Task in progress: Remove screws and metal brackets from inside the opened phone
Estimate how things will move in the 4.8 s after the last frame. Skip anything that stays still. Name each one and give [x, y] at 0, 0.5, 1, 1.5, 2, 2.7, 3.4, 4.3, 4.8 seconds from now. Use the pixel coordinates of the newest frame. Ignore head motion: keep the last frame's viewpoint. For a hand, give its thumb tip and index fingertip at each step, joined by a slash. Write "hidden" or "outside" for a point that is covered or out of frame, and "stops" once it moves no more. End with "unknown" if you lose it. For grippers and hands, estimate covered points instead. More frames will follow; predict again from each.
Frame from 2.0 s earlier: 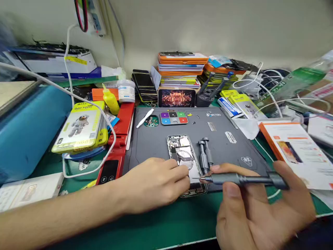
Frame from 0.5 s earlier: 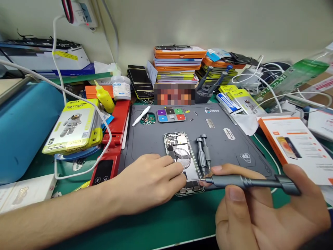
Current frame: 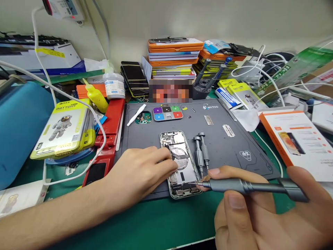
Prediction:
gray precision screwdriver: [247, 187] [248, 187] [246, 187] [241, 186] [238, 185] [235, 184] [197, 183] [189, 179] [183, 184]
left hand: [174, 167]/[175, 167] [178, 171]/[179, 169] [145, 128]/[145, 129] [147, 128]/[147, 132] [149, 128]/[150, 132] [144, 127]/[150, 131] [166, 157]/[164, 164] [170, 163]/[163, 167] [171, 164]/[163, 168]
right hand: [220, 182]/[286, 163] [223, 185]/[290, 164] [216, 187]/[283, 164] [217, 184]/[270, 160] [221, 184]/[265, 162] [216, 181]/[267, 158] [187, 184]/[207, 164] [183, 182]/[195, 162] [182, 197]/[182, 172]

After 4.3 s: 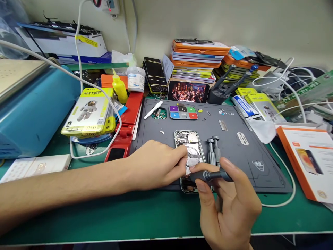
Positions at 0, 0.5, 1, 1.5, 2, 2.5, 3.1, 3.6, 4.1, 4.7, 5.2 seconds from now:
gray precision screwdriver: [207, 176] [202, 180] [206, 179] [224, 175] [227, 177] [214, 174] [208, 177] [212, 175] [213, 173] [233, 180] [236, 181]
left hand: [183, 160]/[176, 163] [184, 162]/[176, 164] [185, 163]/[177, 165] [187, 165]/[179, 167] [190, 169]/[185, 171] [191, 165]/[179, 169] [189, 168]/[180, 169] [190, 169]/[183, 169] [188, 178]/[189, 178] [188, 181]/[182, 181] [188, 181]/[183, 183]
right hand: [197, 179]/[219, 160] [196, 193]/[208, 167] [202, 190]/[217, 166] [210, 177]/[248, 153] [215, 175]/[254, 151] [203, 177]/[228, 156] [192, 181]/[219, 163] [209, 185]/[229, 160] [202, 172]/[229, 147] [213, 176]/[270, 157] [219, 177]/[266, 156]

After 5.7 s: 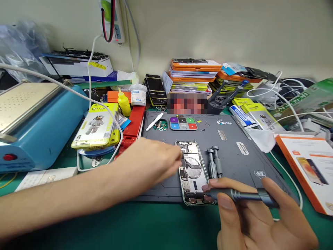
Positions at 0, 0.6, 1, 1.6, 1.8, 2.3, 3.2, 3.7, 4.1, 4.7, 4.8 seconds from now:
gray precision screwdriver: [235, 195] [233, 195] [230, 191] [233, 193] [228, 190] [208, 180] [191, 182] [194, 181] [197, 179] [219, 180] [257, 191]
left hand: [176, 160]/[171, 162] [157, 141]/[156, 144] [153, 143]/[155, 145] [161, 136]/[161, 138] [181, 159]/[174, 158] [173, 173]/[172, 178] [171, 178]/[172, 182] [173, 176]/[174, 180] [176, 169]/[175, 174] [184, 179]/[181, 181] [182, 177]/[179, 182]
right hand: [218, 188]/[255, 168] [218, 188]/[253, 169] [215, 187]/[246, 165] [217, 189]/[259, 170] [212, 187]/[242, 167] [200, 182]/[219, 165] [191, 190]/[197, 176] [198, 196]/[212, 176] [193, 184]/[211, 163] [215, 184]/[255, 162] [250, 191]/[325, 176]

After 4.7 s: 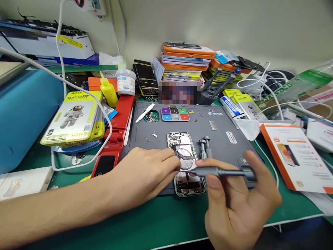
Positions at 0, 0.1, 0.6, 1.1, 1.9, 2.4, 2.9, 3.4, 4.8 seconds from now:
gray precision screwdriver: [219, 172] [254, 180] [219, 152] [214, 155] stops
gray precision screwdriver: [209, 150] [209, 150] [209, 150] [211, 146] [209, 182] [207, 179] [196, 188] [200, 187] [218, 185]
left hand: [176, 170]/[173, 173] [174, 169]/[171, 173] [176, 170]/[174, 175] [174, 169]/[172, 173] [173, 167]/[164, 174] [174, 167]/[164, 174] [173, 168]/[163, 175] [173, 167]/[164, 174] [180, 179]/[184, 181]
right hand: [208, 173]/[251, 150] [243, 178]/[318, 160] [221, 152]/[223, 144] [197, 150]/[203, 155] [198, 181]/[217, 165] [198, 180]/[216, 164] [185, 189]/[197, 177] [187, 181]/[200, 175] [204, 183]/[244, 166]

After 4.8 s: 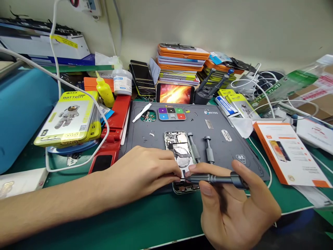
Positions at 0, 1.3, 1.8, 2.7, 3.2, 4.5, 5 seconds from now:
gray precision screwdriver: [213, 179] [197, 176] [196, 173] [190, 173] stops
left hand: [178, 176]/[181, 178] [171, 167]/[169, 171] [172, 169]/[168, 172] stops
right hand: [201, 179]/[237, 159] [189, 172]/[177, 168] [186, 166]/[180, 173] [188, 169]/[181, 172] [188, 170]/[181, 172] [186, 169]/[179, 171] [185, 168]/[180, 171]

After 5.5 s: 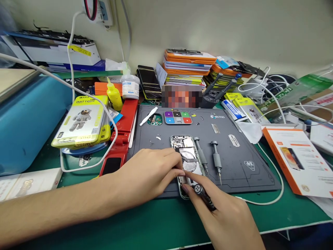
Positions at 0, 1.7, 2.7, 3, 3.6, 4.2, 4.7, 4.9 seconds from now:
gray precision screwdriver: [204, 196] [254, 146] [262, 156] [260, 156] [257, 156] [256, 156] [262, 157] [272, 158]
left hand: [179, 169]/[176, 172] [172, 149]/[168, 149] [163, 143]/[165, 146] [162, 145]/[165, 145] [160, 139]/[163, 141] [163, 139]/[163, 139] [155, 136]/[163, 138] [155, 136]/[163, 137]
right hand: [188, 182]/[183, 174] [247, 145]/[251, 124] [253, 150]/[264, 134] [252, 150]/[264, 133] [247, 150]/[260, 132] [246, 151]/[258, 133] [255, 150]/[274, 134] [259, 151]/[292, 143]

